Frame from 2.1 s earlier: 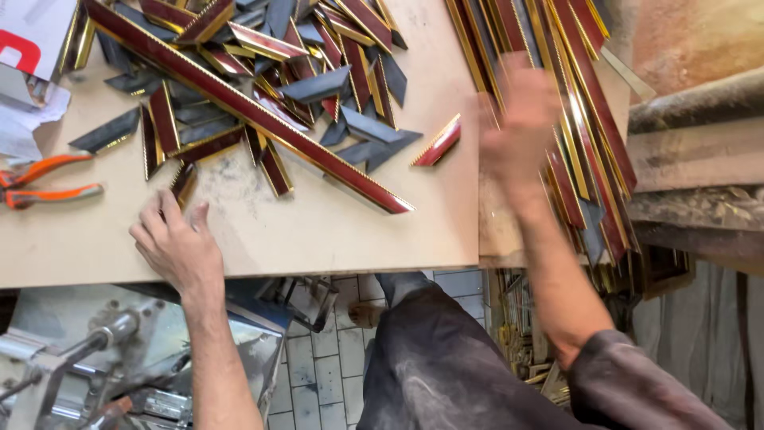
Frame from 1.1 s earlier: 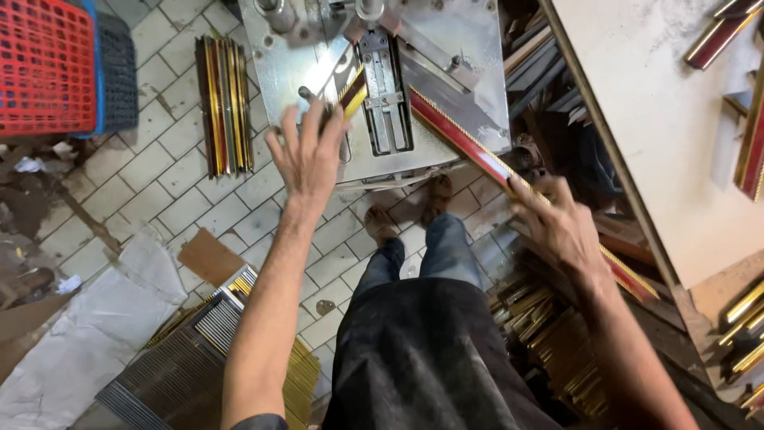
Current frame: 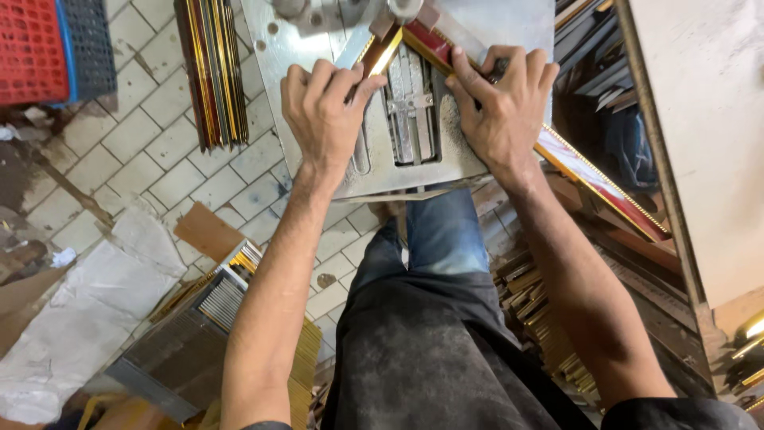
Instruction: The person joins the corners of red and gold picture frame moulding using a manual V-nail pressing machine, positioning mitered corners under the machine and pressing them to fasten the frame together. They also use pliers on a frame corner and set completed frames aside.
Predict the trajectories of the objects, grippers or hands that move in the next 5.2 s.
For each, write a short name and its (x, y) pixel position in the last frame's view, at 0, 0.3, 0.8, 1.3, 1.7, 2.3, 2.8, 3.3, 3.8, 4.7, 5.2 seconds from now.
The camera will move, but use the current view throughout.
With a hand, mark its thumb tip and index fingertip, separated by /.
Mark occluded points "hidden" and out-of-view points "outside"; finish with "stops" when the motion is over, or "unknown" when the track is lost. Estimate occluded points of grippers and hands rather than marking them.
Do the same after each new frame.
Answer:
red and gold picture frame assembly: (535, 131) (541, 139) (502, 204) (463, 210) (597, 244) (317, 300) (305, 167) (336, 169) (337, 166) (345, 160) (132, 424)
L-shaped red and gold frame half: outside outside outside outside outside (395, 224) (386, 226) (385, 169) (387, 167) hidden hidden
short red and gold moulding piece: (380, 53) (381, 52) (337, 167) hidden hidden hidden hidden hidden hidden hidden hidden
left hand: (388, 82)/(358, 71) (383, 86)/(358, 73) (409, 193)/(408, 178) (442, 198)/(440, 193) (553, 219)/(536, 200) (308, 292)/(302, 290) (326, 162)/(322, 129) (373, 114)/(358, 81) (378, 97)/(360, 74) (238, 287)/(232, 288) outside
right hand: (453, 84)/(459, 55) (449, 78)/(451, 47) (542, 238)/(556, 204) (759, 120)/outside (731, 136)/(720, 126) (456, 110)/(487, 68) (452, 132)/(469, 98) (454, 97)/(447, 69) (454, 97)/(450, 74) (465, 80)/(487, 72) (481, 93)/(499, 31)

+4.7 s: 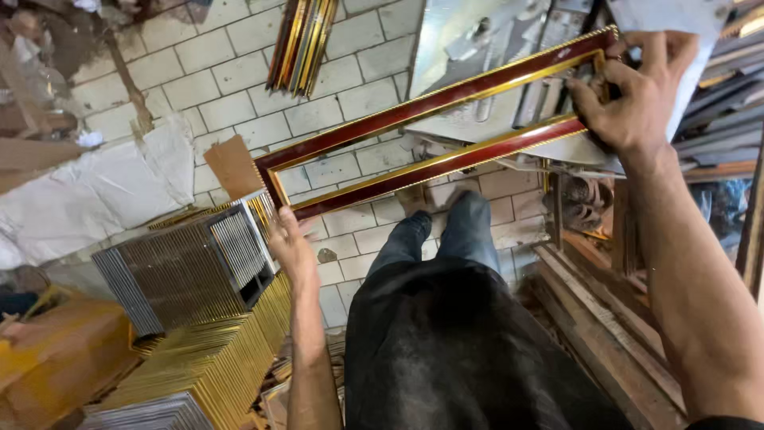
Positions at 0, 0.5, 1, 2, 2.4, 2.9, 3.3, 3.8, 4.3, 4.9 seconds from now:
red and gold picture frame assembly: (439, 125) (251, 233) (437, 151) (445, 120) (433, 130) (484, 203) outside outside outside outside
left hand: (281, 212)/(272, 212) (108, 108)/(146, 42) (534, 56)/(520, 42) (499, 71)/(494, 44) (499, 65)/(499, 44) (425, 172)/(418, 141) (602, 134)/(619, 102) (507, 117)/(496, 95) (523, 116)/(512, 105) (526, 124)/(522, 112)
right hand: (579, 92)/(602, 92) (609, 98)/(641, 52) (571, 111)/(608, 73) (580, 82)/(593, 70) (573, 92)/(590, 55) (507, 229)/(500, 216) outside outside outside outside

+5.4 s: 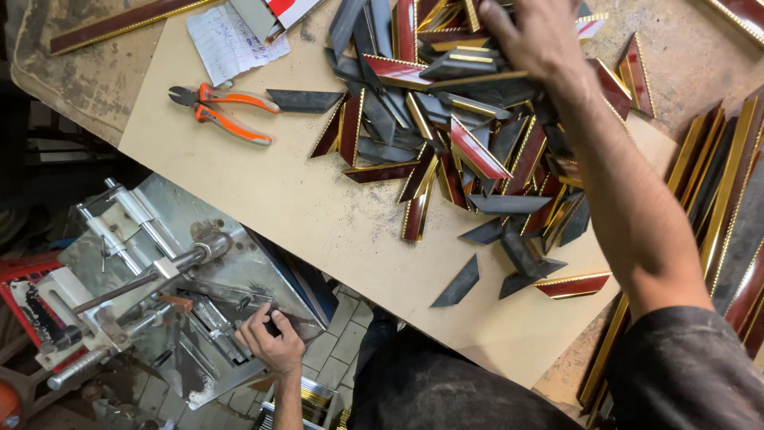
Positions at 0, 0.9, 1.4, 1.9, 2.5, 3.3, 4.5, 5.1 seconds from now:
short red and gold moulding piece: hidden (392, 239) (300, 331) (198, 345) (213, 286) (211, 292) hidden hidden
long red and gold moulding strip: hidden hidden hidden hidden (292, 320) (283, 333) (462, 222) (462, 222)
pile of short mitered moulding pieces: (460, 113) (456, 146) stops
left hand: (274, 313)/(266, 307) (324, 304)/(310, 271) (310, 322)/(299, 313) (218, 347)/(209, 346) (223, 297)/(203, 295) (224, 304)/(206, 308) (419, 205)/(424, 176) (324, 314)/(313, 302)
right hand: (481, 18)/(482, 9) (409, 257)/(411, 234) (685, 216)/outside unknown

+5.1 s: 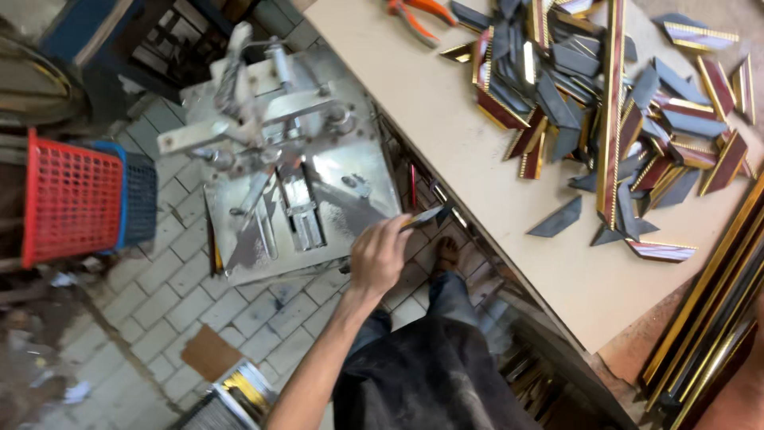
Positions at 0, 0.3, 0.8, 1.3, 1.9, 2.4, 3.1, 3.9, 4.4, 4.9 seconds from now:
long red and gold moulding strip: (612, 107) (612, 107) (612, 107) (612, 107) (612, 107) (612, 107) (630, 73) (422, 229) (317, 307) (312, 301)
short red and gold moulding piece: (423, 217) (304, 239) (299, 177) (299, 186) (302, 182) (256, 272) hidden hidden hidden hidden
red and gold picture frame assembly: hidden (586, 195) (416, 236) (397, 224) (410, 227) (383, 285) (351, 301) (280, 294) (255, 316) (254, 266)
left hand: (408, 228)/(404, 212) (297, 248)/(295, 235) (305, 196)/(287, 186) (305, 202)/(288, 194) (307, 199)/(289, 200) (335, 279)/(339, 262) (354, 285)/(347, 287) (306, 272)/(311, 277) (259, 327)/(248, 313) (269, 263)/(261, 240)
right hand: (701, 273)/(723, 255) (563, 259)/(571, 235) (359, 208)/(354, 190) (342, 199)/(340, 181) (337, 190)/(346, 179) (435, 313)/(429, 284) (621, 154)/(646, 151) unknown

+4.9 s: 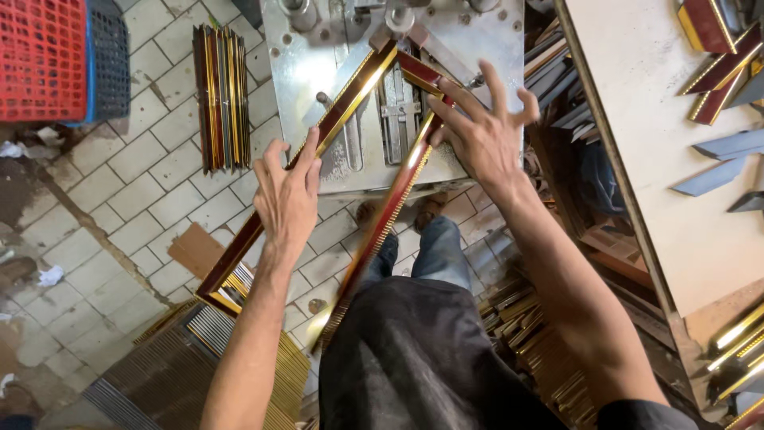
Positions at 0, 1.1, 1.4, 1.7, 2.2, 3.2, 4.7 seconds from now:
long red and gold moulding strip: (382, 221) (378, 171) hidden hidden hidden hidden hidden
red and gold picture frame assembly: (301, 167) (326, 173) (331, 180) (330, 184) (90, 276) (335, 171) (445, 222)
left hand: (318, 166)/(314, 135) (377, 107)/(366, 81) (256, 232)/(220, 229) (246, 306)/(252, 303) (158, 188)/(171, 173) (370, 119)/(358, 98) (402, 203)/(374, 175)
right hand: (436, 127)/(435, 99) (446, 107)/(442, 86) (439, 105)/(465, 104) (436, 101)/(459, 80) (442, 109)/(454, 62) (431, 121)/(440, 89) (506, 223)/(499, 213)

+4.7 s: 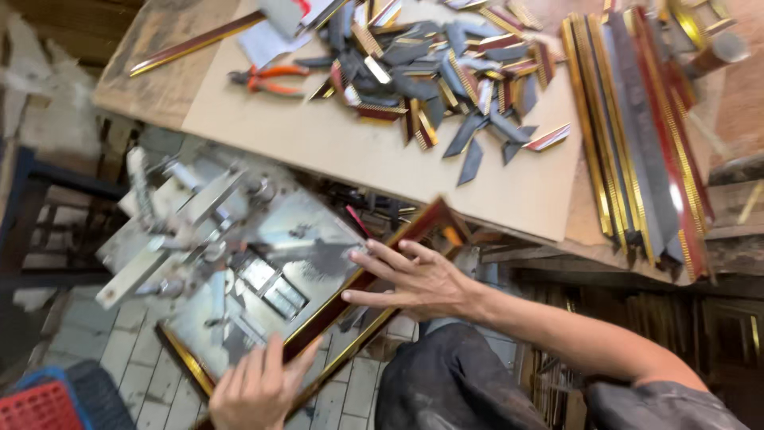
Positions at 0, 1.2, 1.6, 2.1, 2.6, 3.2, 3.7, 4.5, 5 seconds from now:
red and gold picture frame assembly: (340, 328) outside outside outside outside outside outside outside hidden
long grey-backed moulding strip: hidden hidden outside outside outside (690, 41) (661, 36) stops
left hand: (309, 340)/(274, 341) (376, 200)/(374, 191) (373, 198)/(374, 190) (372, 205)/(374, 194) (377, 199)/(377, 190) (376, 199)/(377, 192) (375, 197)/(376, 190) (372, 203)/(372, 198) (371, 206)/(371, 203)
right hand: (391, 288)/(350, 298) (505, 27)/outside (495, 40)/outside outside outside (708, 91)/(714, 86) (508, 26)/(505, 4) (523, 11)/outside unknown

